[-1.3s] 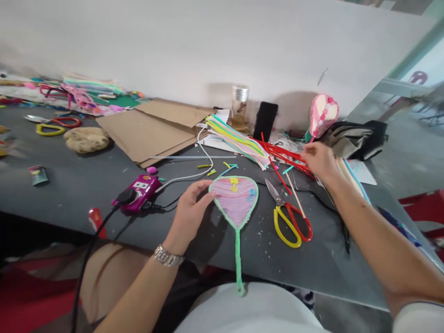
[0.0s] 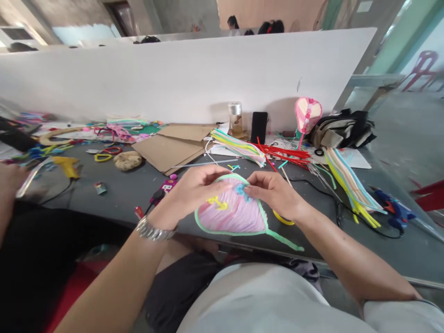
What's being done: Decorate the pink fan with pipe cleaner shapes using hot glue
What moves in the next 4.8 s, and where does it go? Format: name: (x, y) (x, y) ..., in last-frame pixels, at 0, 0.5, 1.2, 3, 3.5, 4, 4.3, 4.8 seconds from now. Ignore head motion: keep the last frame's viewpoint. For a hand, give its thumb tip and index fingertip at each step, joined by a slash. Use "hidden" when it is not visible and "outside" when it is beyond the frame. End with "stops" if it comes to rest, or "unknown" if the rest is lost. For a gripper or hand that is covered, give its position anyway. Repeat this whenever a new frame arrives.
pink fan with green rim and handle: (231, 207) (244, 229) (239, 230) hidden (250, 204) (245, 203) (242, 207) (233, 219)
blue hot glue gun: (393, 208) (393, 208) (393, 208) (393, 208) (356, 208) (312, 209) (283, 209) (261, 213)
left hand: (233, 185)/(229, 180) (245, 206)/(240, 211) (239, 208)/(236, 212) unknown
right hand: (242, 191)/(246, 193) (245, 205)/(248, 208) (248, 216)/(249, 216) (339, 205)/(332, 201) unknown

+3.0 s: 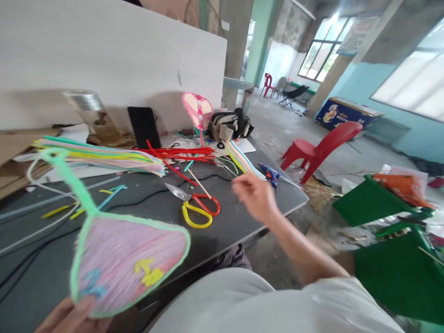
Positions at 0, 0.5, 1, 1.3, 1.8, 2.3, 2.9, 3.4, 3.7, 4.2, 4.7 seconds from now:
pink fan with green rim and handle: hidden (137, 238) (125, 242) (126, 248) (122, 270) stops
blue hot glue gun: (271, 175) (251, 185) (215, 205) (177, 226) (156, 239) (149, 251) (144, 254) (144, 254) (143, 254) (142, 255) (144, 257)

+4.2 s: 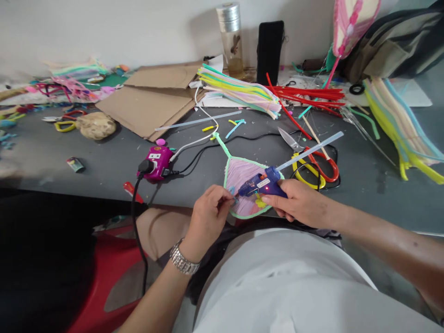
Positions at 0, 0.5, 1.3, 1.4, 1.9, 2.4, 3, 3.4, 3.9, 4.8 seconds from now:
blue hot glue gun: (264, 184) (264, 186) (265, 186) (265, 186) (265, 188) (310, 167) (338, 163) (344, 162) (341, 167) (337, 169)
right hand: (261, 198)/(278, 208) (263, 200)/(280, 206) (262, 200)/(275, 206) (261, 200)/(274, 206) (262, 201)/(275, 207) (301, 179)/(307, 199) (331, 173)/(323, 189) (337, 172)/(329, 187) (336, 176)/(327, 190) (331, 182)/(322, 195)

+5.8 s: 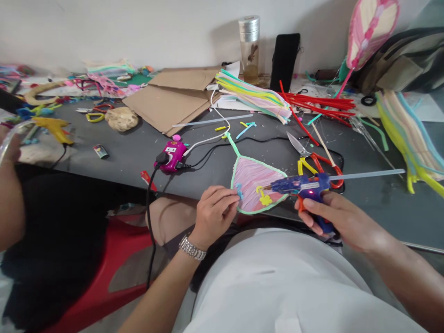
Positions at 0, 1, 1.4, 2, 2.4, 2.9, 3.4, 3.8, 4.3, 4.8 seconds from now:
blue hot glue gun: (305, 188) (274, 190) (274, 191) (274, 190) (275, 190) (275, 190) (300, 179) (319, 173) (340, 171) (443, 154)
right hand: (301, 199)/(300, 212) (268, 203)/(282, 216) (267, 202)/(282, 217) (267, 202)/(282, 217) (268, 202)/(283, 218) (267, 202)/(282, 218) (293, 188)/(293, 205) (313, 182)/(306, 195) (334, 178)/(325, 192) (431, 153)/(407, 167)

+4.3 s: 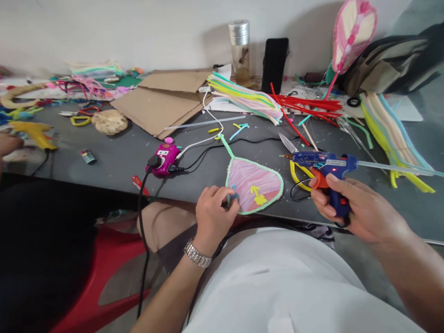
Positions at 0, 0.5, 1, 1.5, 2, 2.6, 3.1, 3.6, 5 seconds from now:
blue hot glue gun: (329, 168) (418, 150) outside outside (443, 169) stops
thin wooden stick: (310, 138) (310, 138) (310, 138) (310, 138) (310, 138) (284, 152) (247, 172) (254, 167) (252, 176)
left hand: (231, 198)/(234, 197) (231, 199)/(232, 195) (227, 194)/(231, 194) (209, 189)/(213, 185) (216, 191)/(221, 184) (233, 204)/(232, 188) (233, 204)/(233, 198) stops
right hand: (324, 175)/(316, 189) (408, 150)/(389, 163) outside outside (364, 141)/(370, 133) (265, 171)/(268, 172) (236, 188)/(235, 190) (240, 185)/(238, 188) (238, 189)/(235, 191)

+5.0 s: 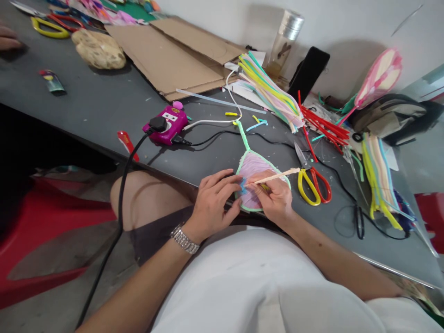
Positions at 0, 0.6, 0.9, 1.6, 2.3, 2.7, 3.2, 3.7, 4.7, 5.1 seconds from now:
thin wooden stick: (273, 177) (274, 174) (281, 172) (275, 177) (274, 178) (283, 171) (277, 177) (281, 176) (295, 178) (254, 201)
right hand: (252, 185)/(248, 186) (251, 187)/(249, 190) (256, 184)/(253, 184) (253, 184)/(249, 185) (252, 188)/(249, 189) (258, 184)/(255, 184) (253, 184)/(249, 184) (255, 184)/(252, 185) (302, 205)/(301, 187) (269, 221)/(258, 210)

